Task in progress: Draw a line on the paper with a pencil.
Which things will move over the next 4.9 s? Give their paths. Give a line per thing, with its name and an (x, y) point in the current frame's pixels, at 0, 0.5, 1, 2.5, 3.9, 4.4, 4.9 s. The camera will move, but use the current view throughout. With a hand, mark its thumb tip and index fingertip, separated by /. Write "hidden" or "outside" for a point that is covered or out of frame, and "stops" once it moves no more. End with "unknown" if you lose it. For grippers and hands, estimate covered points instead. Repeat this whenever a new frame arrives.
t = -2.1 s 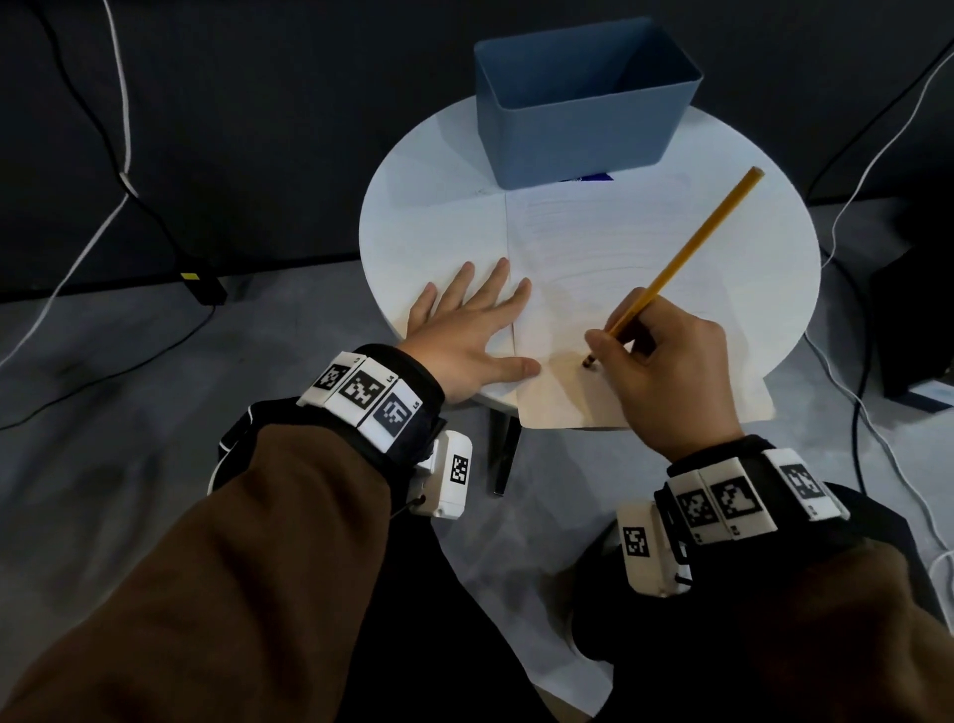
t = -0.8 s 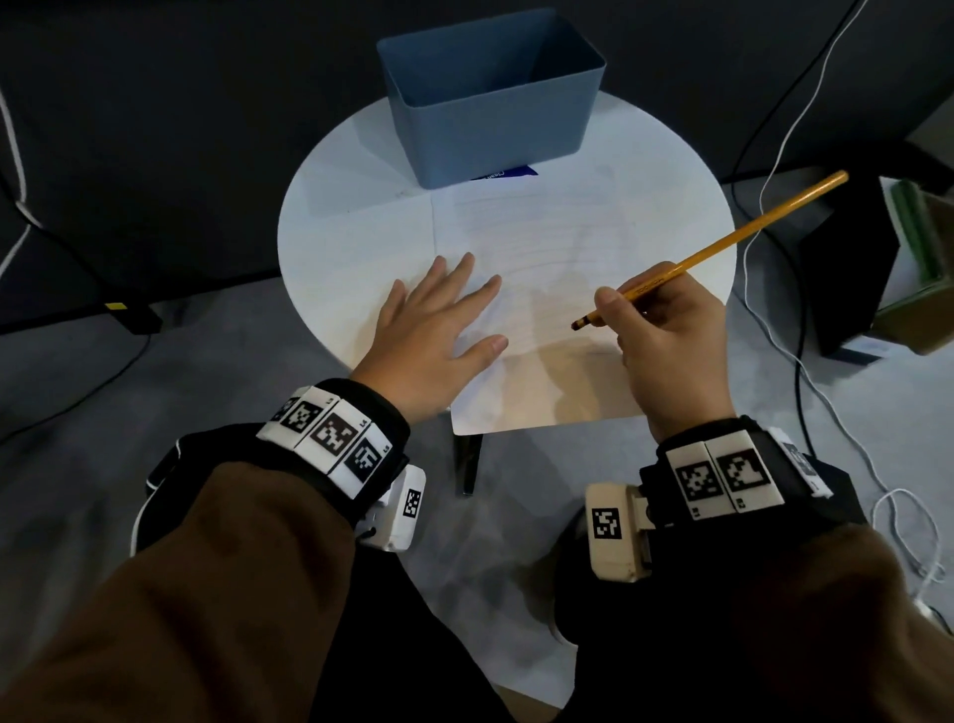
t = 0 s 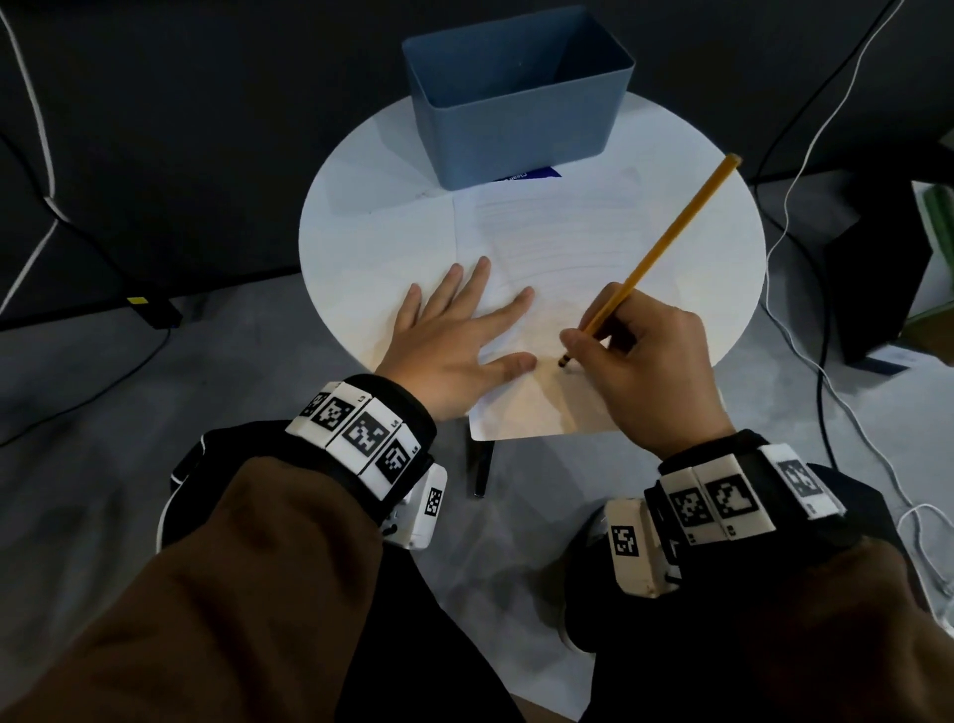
yellow pencil: (650, 261) (629, 264) (633, 266) (716, 258) (770, 258) (781, 256) (730, 255)
right hand: (567, 329)/(584, 341) (554, 331)/(570, 342) (566, 333)/(583, 344) (642, 326)/(658, 339) (682, 326)/(698, 338) (690, 322)/(707, 332) (651, 320)/(667, 333)

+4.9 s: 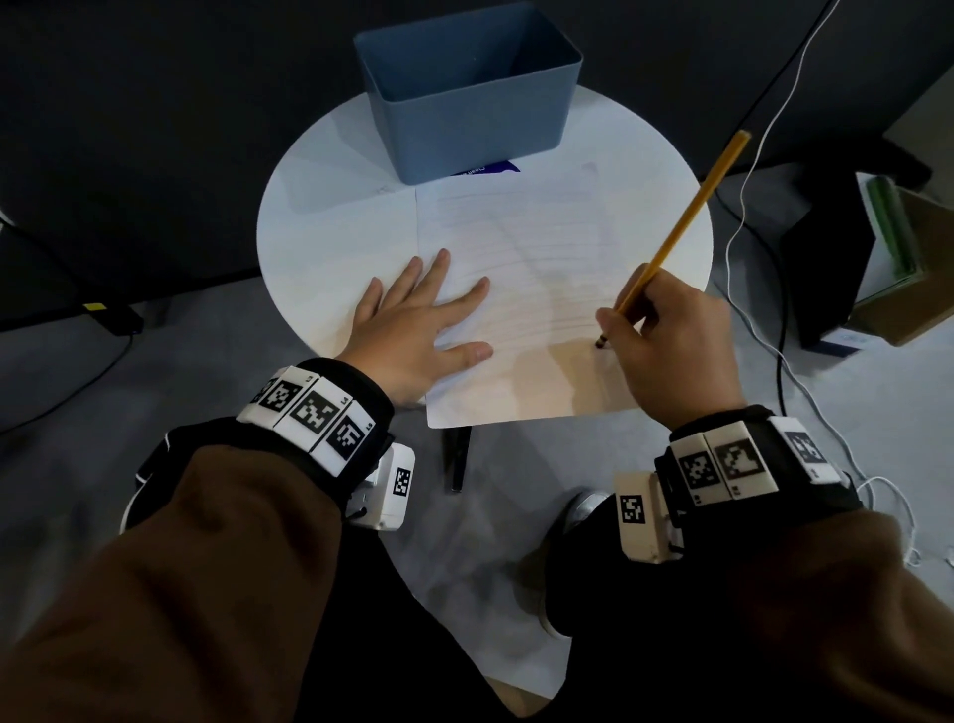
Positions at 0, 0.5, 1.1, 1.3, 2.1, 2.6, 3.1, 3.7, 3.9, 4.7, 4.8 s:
yellow pencil: (672, 240) (647, 240) (656, 238) (630, 249) (629, 243) (641, 235) (641, 231) (594, 238) (614, 233) (615, 240) (605, 245)
right hand: (603, 306)/(618, 317) (586, 309)/(599, 320) (587, 306)/(602, 316) (563, 312)/(577, 322) (563, 314)/(569, 316) (578, 312)/(586, 314) (571, 304)/(582, 308) (538, 314)/(548, 316) (550, 308)/(563, 312) (544, 310)/(559, 314) (537, 312)/(550, 318)

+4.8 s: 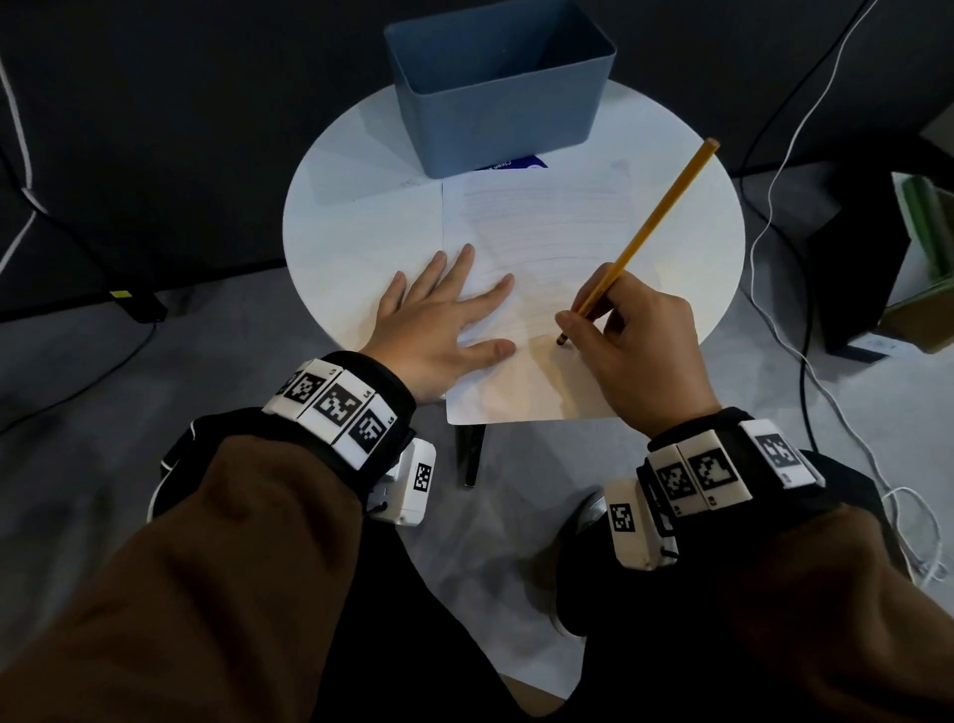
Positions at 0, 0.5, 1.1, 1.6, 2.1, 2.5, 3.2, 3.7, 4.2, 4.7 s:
yellow pencil: (637, 243) (650, 239) (645, 241) (657, 242) (632, 242) (607, 244) (585, 245) (581, 248) (600, 243) (589, 243)
right hand: (563, 310)/(578, 316) (573, 305)/(587, 310) (568, 307)/(582, 311) (574, 308)/(591, 314) (564, 310)/(578, 317) (546, 316)/(560, 323) (524, 321)/(538, 327) (520, 321)/(534, 326) (538, 314)/(552, 321) (533, 313)/(547, 319)

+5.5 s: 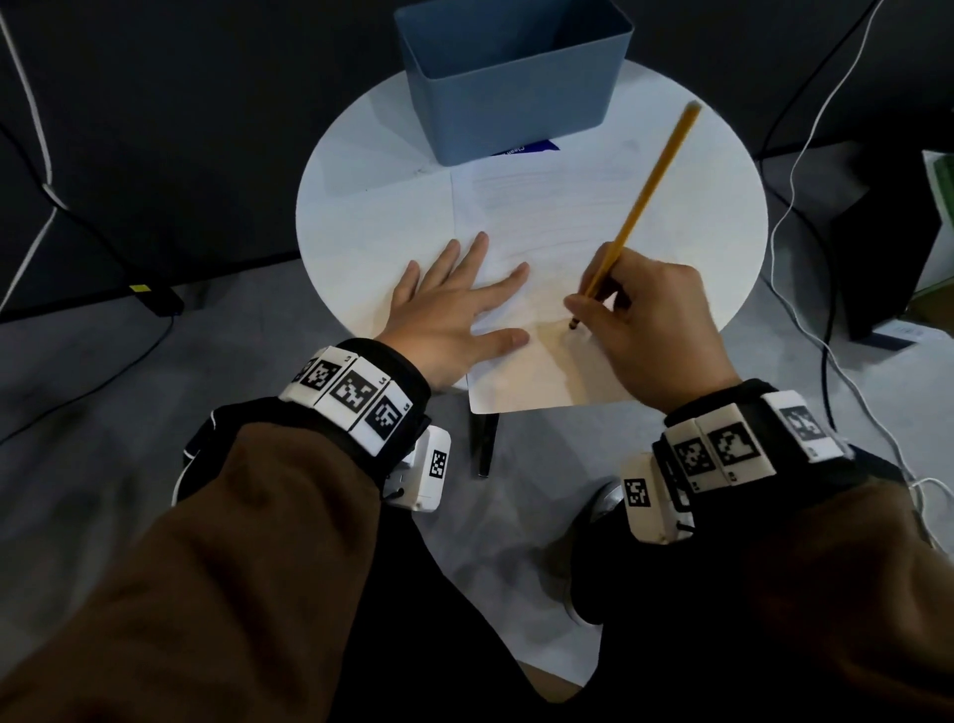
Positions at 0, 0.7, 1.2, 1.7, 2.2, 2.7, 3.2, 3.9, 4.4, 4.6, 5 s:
yellow pencil: (634, 216) (653, 212) (714, 205) (760, 193) (759, 199) (742, 208) (740, 208) (714, 219) (771, 206) (736, 216) (750, 220)
right hand: (570, 294)/(586, 301) (586, 290)/(602, 295) (631, 281)/(643, 290) (658, 270)/(672, 277) (659, 269)/(674, 278) (653, 280)/(667, 290) (646, 280)/(660, 287) (631, 294)/(645, 302) (669, 275)/(682, 282) (656, 288)/(670, 296) (664, 294)/(681, 304)

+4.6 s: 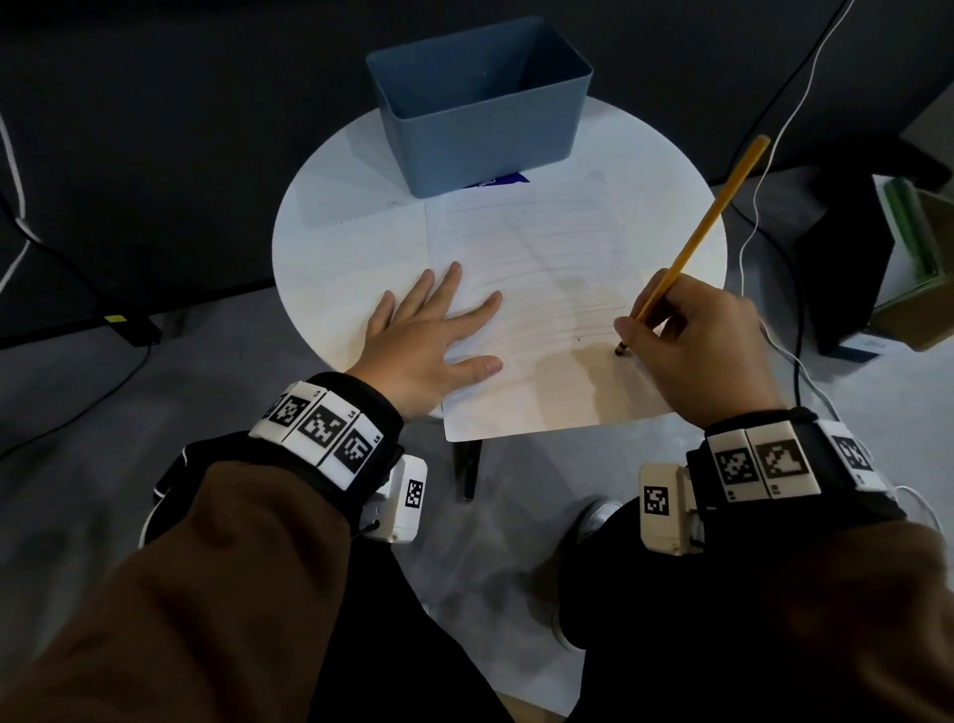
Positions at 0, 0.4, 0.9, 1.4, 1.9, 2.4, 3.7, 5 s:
yellow pencil: (692, 246) (705, 249) (726, 246) (714, 244) (668, 253) (620, 247) (677, 238) (672, 256)
right hand: (622, 314)/(635, 322) (630, 320)/(645, 329) (644, 312)/(660, 323) (632, 311)/(645, 320) (588, 316)/(603, 326) (550, 313)/(564, 322) (605, 306)/(618, 313) (603, 320)/(617, 330)

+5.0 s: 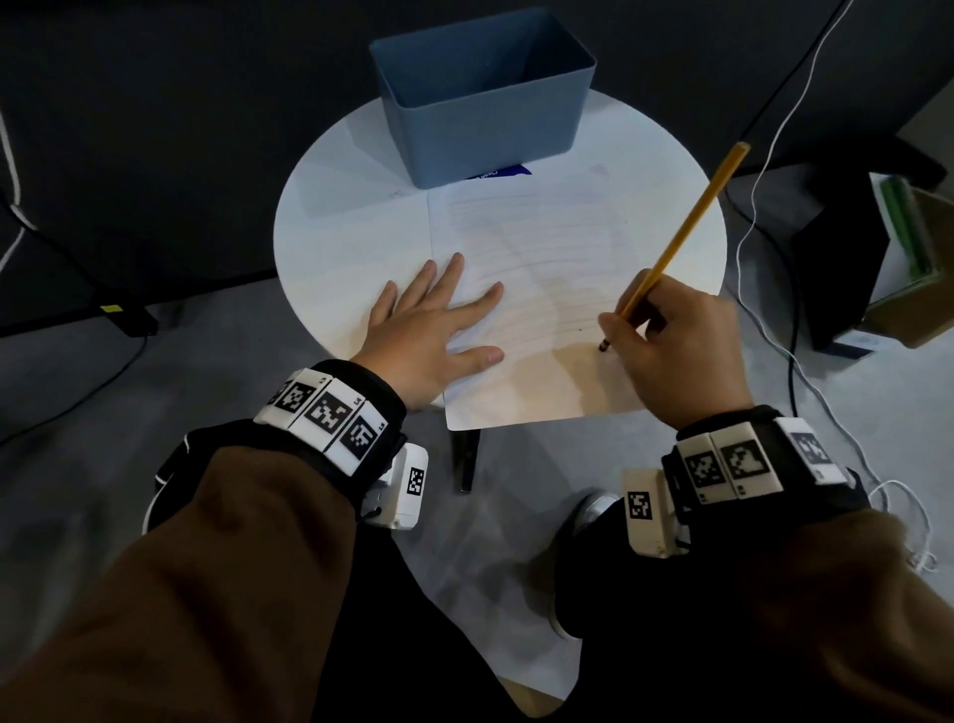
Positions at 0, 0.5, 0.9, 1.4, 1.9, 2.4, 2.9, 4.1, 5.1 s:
yellow pencil: (674, 247) (712, 237) (639, 240) (563, 245) (512, 256) (510, 257) (534, 241) (545, 248) (550, 237)
left hand: (499, 346)/(501, 282) (499, 346)/(501, 282) (489, 317)/(492, 263) (460, 337)/(445, 270) (464, 345)/(447, 271) (465, 344)/(447, 271) (464, 344)/(448, 271) (475, 351)/(450, 269) (473, 351)/(450, 269)
right hand: (605, 311)/(618, 321) (634, 300)/(645, 310) (559, 306)/(576, 316) (491, 318)/(507, 325) (462, 328)/(477, 334) (463, 334)/(479, 338) (486, 319)/(502, 325) (483, 326)/(497, 331) (501, 314)/(514, 320)

